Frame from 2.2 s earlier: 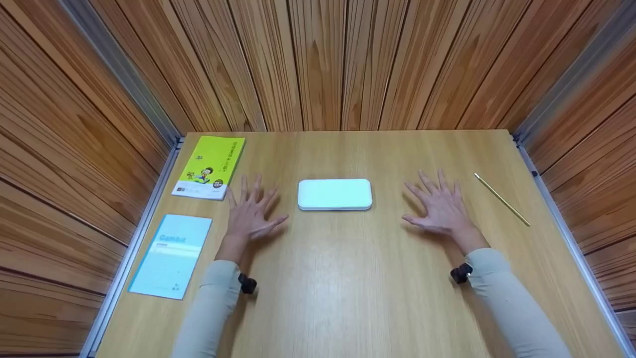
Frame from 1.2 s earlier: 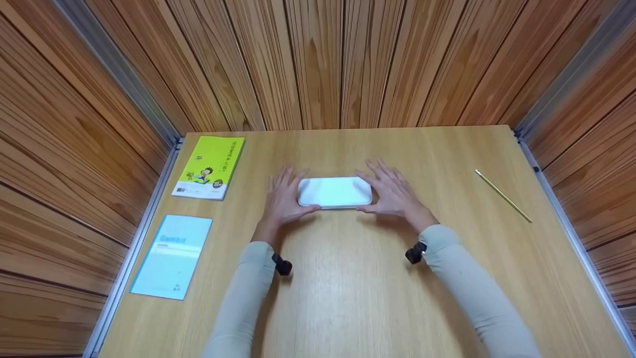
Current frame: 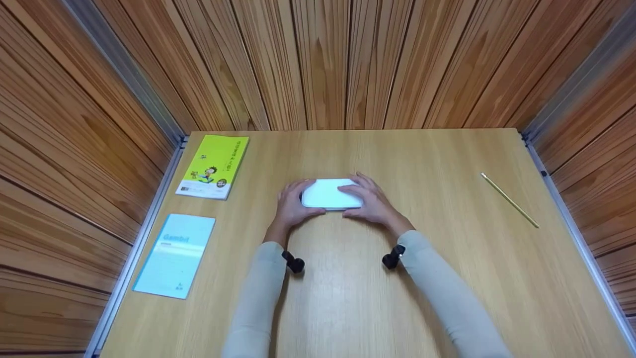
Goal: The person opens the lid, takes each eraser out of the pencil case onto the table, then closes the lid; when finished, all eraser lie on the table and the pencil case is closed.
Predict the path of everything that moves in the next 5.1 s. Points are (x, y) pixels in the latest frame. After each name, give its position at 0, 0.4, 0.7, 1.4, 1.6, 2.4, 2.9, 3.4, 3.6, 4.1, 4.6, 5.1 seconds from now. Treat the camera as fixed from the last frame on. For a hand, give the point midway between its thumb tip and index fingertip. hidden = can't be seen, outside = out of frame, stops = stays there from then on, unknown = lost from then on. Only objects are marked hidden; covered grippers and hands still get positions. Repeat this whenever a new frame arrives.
right hand: (344, 202) (346, 200) (349, 201) (353, 201) (353, 202) (354, 203) (354, 202) (354, 203) (354, 203) (355, 200) (355, 198) (358, 189)

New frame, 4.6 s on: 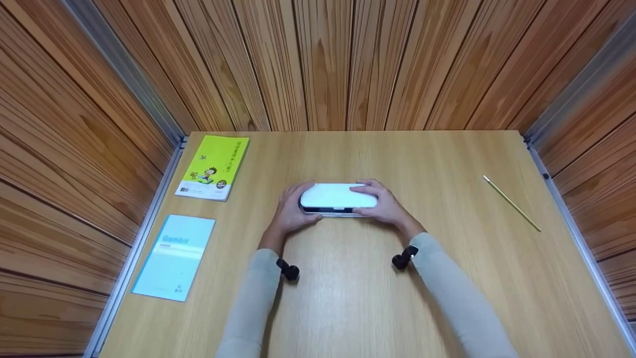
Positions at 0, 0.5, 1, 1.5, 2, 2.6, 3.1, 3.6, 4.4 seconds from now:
right hand: (356, 200) (359, 192) (360, 183) (361, 177) (364, 171) (380, 180) (385, 184) (374, 190) (369, 197)

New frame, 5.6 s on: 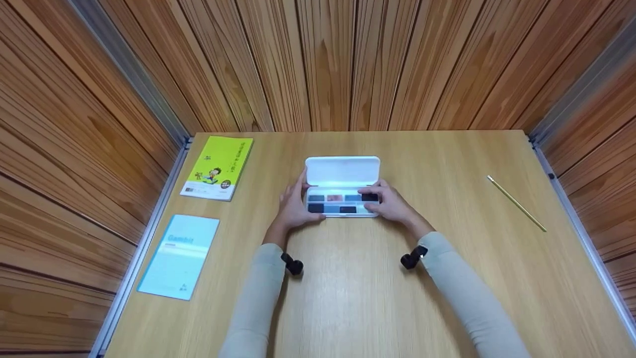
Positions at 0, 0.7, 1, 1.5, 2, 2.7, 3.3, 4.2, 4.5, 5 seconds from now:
black eraser: (370, 197) (370, 197) (371, 197) (373, 192) (377, 189) (400, 181) (424, 178) (436, 185) stops
right hand: (366, 198) (368, 200) (369, 199) (373, 193) (377, 189) (400, 180) (424, 178) (437, 184) (437, 183) (431, 189)

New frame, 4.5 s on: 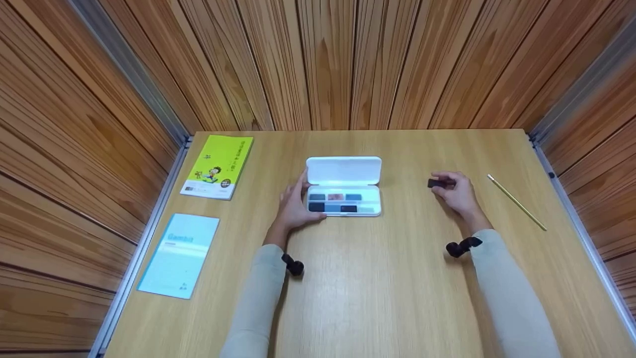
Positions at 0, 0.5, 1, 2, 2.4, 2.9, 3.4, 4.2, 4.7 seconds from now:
blue eraser: (354, 197) (354, 197) (354, 197) (354, 197) (354, 197) (355, 195) (358, 193) (369, 187) (397, 184)
right hand: (437, 182) (431, 188) (401, 194) (360, 194) (358, 196) (354, 195) (357, 195) (368, 188) (396, 186)

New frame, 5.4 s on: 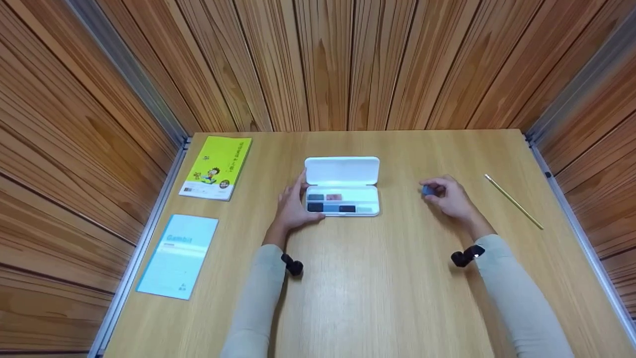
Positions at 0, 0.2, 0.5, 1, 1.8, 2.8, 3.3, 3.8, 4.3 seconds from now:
right hand: (427, 191) (430, 193) (430, 194) (426, 193) (383, 196) (343, 196) (335, 196) (333, 198) (338, 197)

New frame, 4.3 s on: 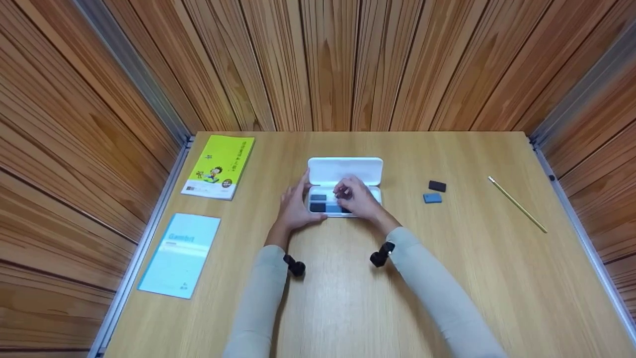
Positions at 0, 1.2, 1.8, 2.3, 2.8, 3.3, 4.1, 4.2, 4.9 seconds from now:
pink eraser: (341, 194) (369, 186) (404, 178) (437, 181) (457, 188) (457, 189) hidden hidden (456, 189)
right hand: (341, 198) (368, 189) (405, 180) (436, 182) (455, 187) (457, 187) (436, 186) (430, 187) (387, 189)

